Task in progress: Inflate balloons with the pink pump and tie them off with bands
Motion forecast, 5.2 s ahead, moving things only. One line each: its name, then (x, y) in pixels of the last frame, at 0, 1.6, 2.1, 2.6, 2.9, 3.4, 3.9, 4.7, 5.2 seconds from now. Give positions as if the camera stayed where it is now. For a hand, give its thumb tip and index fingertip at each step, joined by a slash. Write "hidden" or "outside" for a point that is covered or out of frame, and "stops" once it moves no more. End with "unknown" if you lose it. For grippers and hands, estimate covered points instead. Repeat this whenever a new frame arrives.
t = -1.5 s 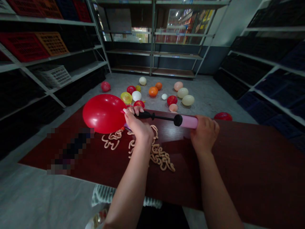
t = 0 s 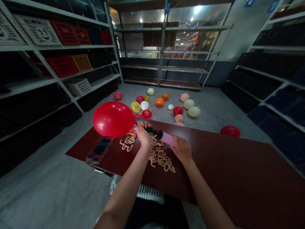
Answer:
red balloon: (114, 119) (153, 101) (125, 88) (119, 92) (129, 107) (112, 104) (114, 82) (133, 110) (114, 111)
pink and black hand pump: (165, 137) (165, 129) (163, 137) (164, 129) (165, 127) (168, 132) (178, 134) (174, 134) (171, 133)
left hand: (138, 120)/(142, 126) (156, 103)/(153, 105) (136, 89)/(135, 92) (140, 98)/(144, 104) (143, 106)/(148, 111) (134, 112)/(138, 114) (142, 105)/(145, 111) (154, 115)/(157, 121) (129, 105)/(134, 111)
right hand: (174, 144)/(171, 136) (165, 120)/(159, 123) (160, 142)/(158, 138) (160, 135)/(162, 119) (165, 132)/(166, 123) (171, 135)/(171, 129) (176, 136)/(176, 132) (177, 138)/(176, 130) (173, 137)/(173, 130)

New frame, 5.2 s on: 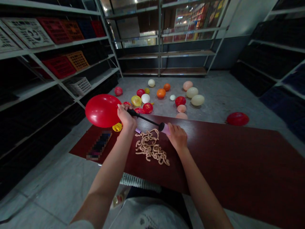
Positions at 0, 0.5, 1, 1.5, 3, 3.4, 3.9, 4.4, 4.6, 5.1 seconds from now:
red balloon: (103, 111) (126, 95) (128, 119) (97, 111) (98, 117) (99, 91) (131, 98) (111, 127) (99, 121) (120, 81)
pink and black hand pump: (165, 128) (171, 130) (168, 127) (166, 128) (160, 130) (169, 129) (171, 128) (161, 131) (161, 131) (174, 127)
left hand: (119, 103)/(124, 108) (150, 108)/(154, 116) (142, 113)/(146, 118) (119, 106)/(123, 110) (115, 112)/(121, 116) (121, 101)/(129, 108) (155, 112)/(156, 120) (127, 117)/(132, 123) (116, 111)/(122, 117) (137, 95)/(141, 105)
right hand: (169, 131)/(168, 124) (171, 132)/(172, 125) (172, 130)/(170, 124) (170, 130)/(169, 124) (164, 132)/(163, 126) (167, 130)/(169, 125) (170, 130)/(172, 124) (163, 133)/(163, 127) (163, 133)/(163, 126) (170, 128)/(173, 124)

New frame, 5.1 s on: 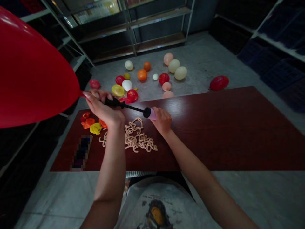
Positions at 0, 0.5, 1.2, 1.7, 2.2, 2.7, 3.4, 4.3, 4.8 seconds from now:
red balloon: (31, 73) (84, 97) (5, 121) (27, 75) (72, 56) (63, 133) (49, 111) (44, 124) (1, 126)
pink and black hand pump: (151, 113) (153, 113) (141, 120) (151, 113) (150, 112) (144, 118) (146, 118) (151, 122) (122, 102)
left hand: (79, 88)/(97, 100) (123, 100)/(131, 108) (69, 109)/(83, 116) (90, 86)/(105, 95) (120, 99)/(128, 106) (83, 110)/(95, 117) (97, 107)/(107, 112) (82, 116)/(87, 121) (42, 105)/(53, 113)
right hand: (152, 114)/(153, 108) (152, 114)/(154, 108) (147, 119)/(145, 113) (150, 114)/(152, 109) (151, 114)/(152, 108) (150, 118)/(148, 112) (151, 118)/(151, 110) (159, 122)/(160, 113) (135, 104)/(133, 92)

